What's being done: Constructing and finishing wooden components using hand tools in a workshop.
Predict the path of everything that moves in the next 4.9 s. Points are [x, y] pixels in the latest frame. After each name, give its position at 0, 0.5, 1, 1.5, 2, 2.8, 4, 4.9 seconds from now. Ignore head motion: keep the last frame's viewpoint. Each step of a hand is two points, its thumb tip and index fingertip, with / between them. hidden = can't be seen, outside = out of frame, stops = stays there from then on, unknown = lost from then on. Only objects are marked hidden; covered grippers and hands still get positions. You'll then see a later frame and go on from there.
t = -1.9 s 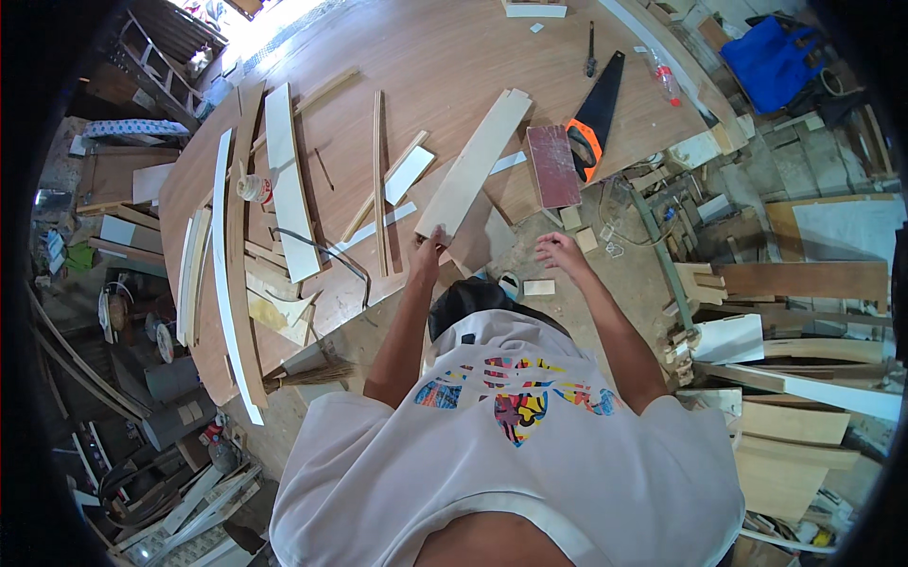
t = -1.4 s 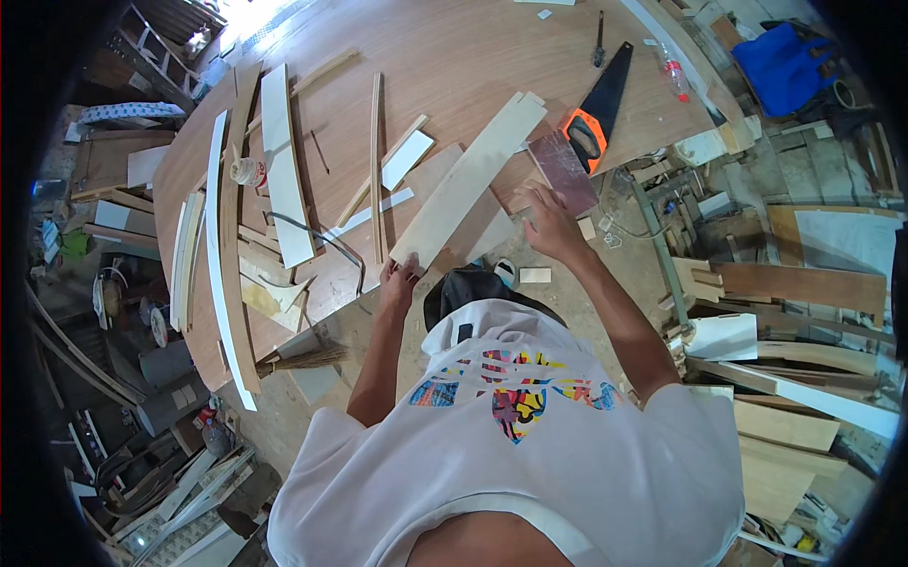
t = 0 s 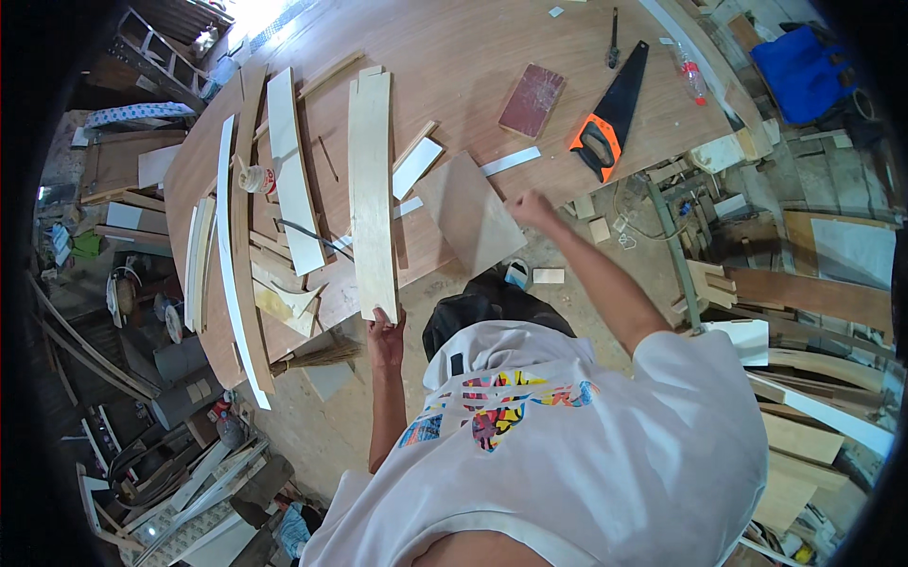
stack of pale plywood strips: [372, 191] [420, 175] [543, 274] [602, 316] [609, 328] [611, 344] [561, 209] [540, 170]
wide rectangular wooden board: [471, 213] [471, 213] [471, 213] [471, 213] [467, 190] [509, 188] [447, 169] [437, 159]
left hand: [376, 307]/[378, 295] [376, 293]/[376, 283] [442, 262]/[445, 258] [487, 235]/[426, 214] [489, 226]/[441, 206] [506, 236]/[475, 197] [447, 228]/[444, 203] [403, 146]/[404, 142]
right hand: [515, 203]/[523, 197] [495, 237]/[485, 216] [536, 293]/[524, 248] [585, 332]/[610, 301] [589, 340]/[619, 324] [584, 353]/[614, 351] [543, 217]/[580, 175] [516, 173]/[552, 133]

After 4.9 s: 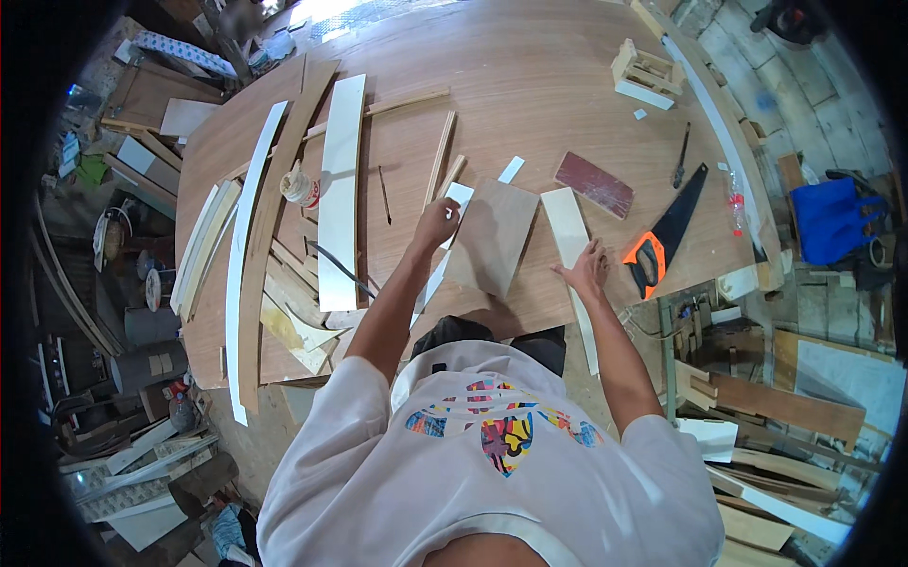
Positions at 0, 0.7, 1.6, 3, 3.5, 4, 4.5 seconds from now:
hand saw with orange handle: [665, 234] [666, 224] [655, 429] [529, 424] [528, 416] [524, 407] [520, 395]
short narrow wooden stick: [438, 203] [431, 206] [536, 302] [523, 271] [523, 267] [518, 259] [518, 258]
left hand: [457, 213]/[458, 208] [449, 170]/[440, 169] [556, 354]/[563, 347] [529, 320]/[535, 319] stops
right hand: [557, 268]/[599, 237] [631, 278]/[644, 265] [599, 455]/[606, 456] [470, 407]/[479, 409] [466, 399]/[478, 399] [458, 394]/[477, 389] [457, 384]/[477, 378]

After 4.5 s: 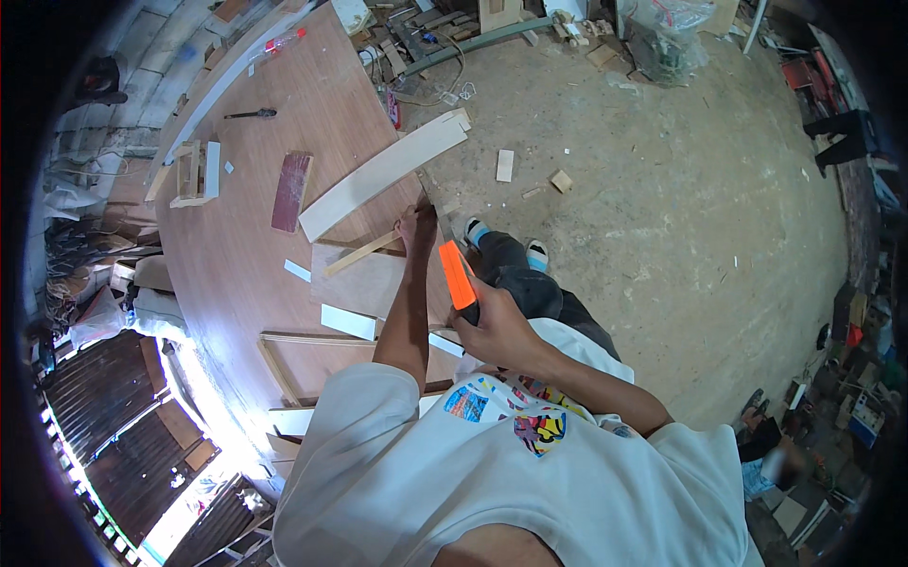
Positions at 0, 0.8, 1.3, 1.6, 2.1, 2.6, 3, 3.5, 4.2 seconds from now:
hand saw with orange handle: [448, 251] [459, 247] [457, 246] [456, 243] [450, 244] [449, 241] [454, 228] [451, 225] [456, 235]
right hand: [464, 313]/[457, 290] [469, 315]/[465, 298] [469, 312]/[466, 298] [467, 308]/[467, 295] [464, 306]/[463, 291] [456, 299]/[451, 276] [466, 287]/[462, 273] [459, 288]/[457, 269] [465, 292]/[458, 276]

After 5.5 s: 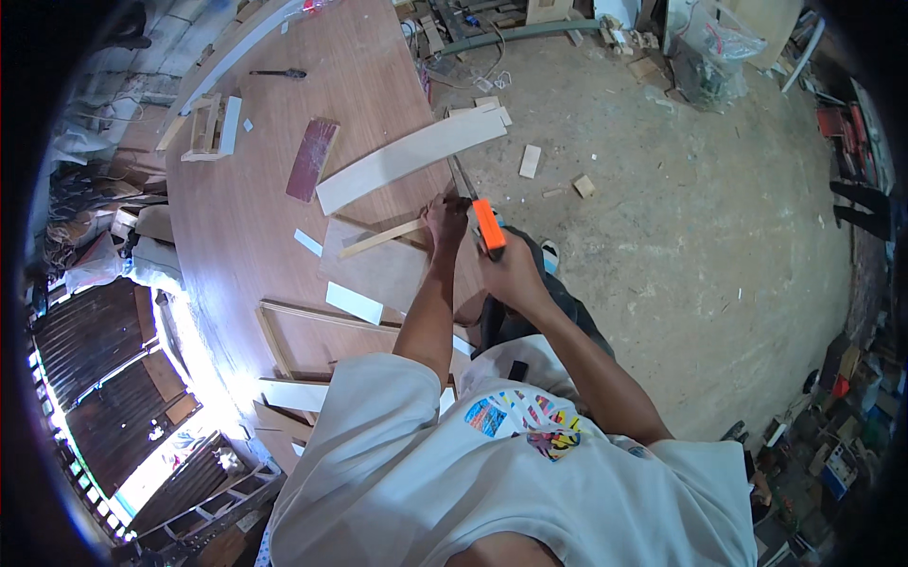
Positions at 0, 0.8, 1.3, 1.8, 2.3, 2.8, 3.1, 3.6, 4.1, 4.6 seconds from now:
hand saw with orange handle: [481, 207] [477, 218] [478, 216] [485, 199] [489, 236] [481, 201] [465, 192] [476, 177] [471, 189] [472, 188]
left hand: [465, 205]/[462, 205] [464, 207]/[461, 207] [478, 220]/[474, 219] [473, 215]/[469, 212] [466, 206]/[462, 204] stops
right hand: [482, 251]/[483, 247] [480, 256]/[484, 253] [477, 258]/[479, 245] [482, 236]/[484, 224] [494, 299]/[494, 275] [485, 233]/[485, 239] [463, 212]/[468, 214] [458, 172]/[459, 175] [445, 165]/[453, 170] [445, 162]/[449, 166]

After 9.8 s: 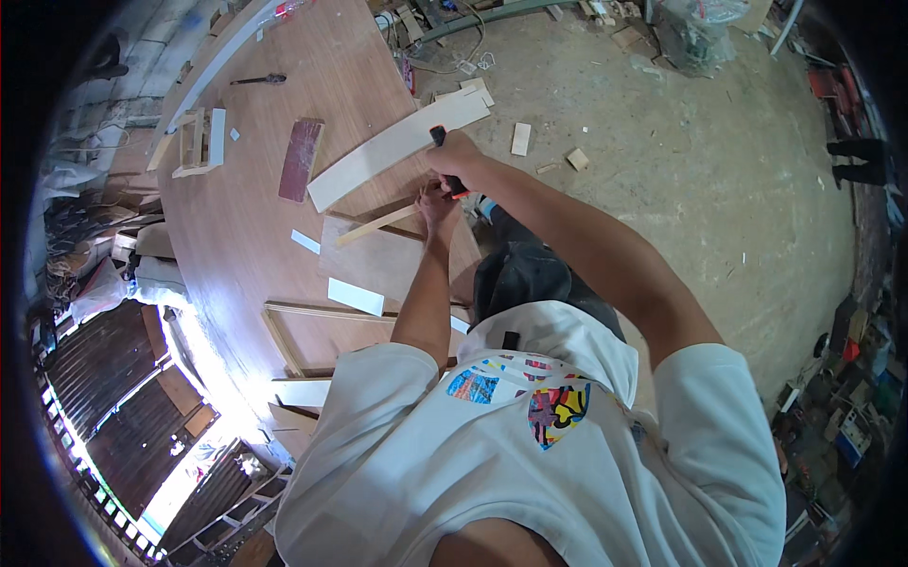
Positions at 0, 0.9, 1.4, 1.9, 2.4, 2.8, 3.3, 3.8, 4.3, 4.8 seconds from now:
hand saw with orange handle: [451, 179] [472, 176] [466, 174] [468, 166] [469, 169] [473, 167] [471, 165] [474, 164] [468, 161] [478, 177]
right hand: [434, 154]/[440, 160] [445, 156]/[450, 160] [446, 158]/[449, 162] [450, 149]/[454, 152] [455, 154]/[461, 159] [457, 148]/[461, 148] [463, 156]/[468, 160] [455, 146]/[459, 150] [448, 145]/[450, 146] [463, 159]/[466, 160]

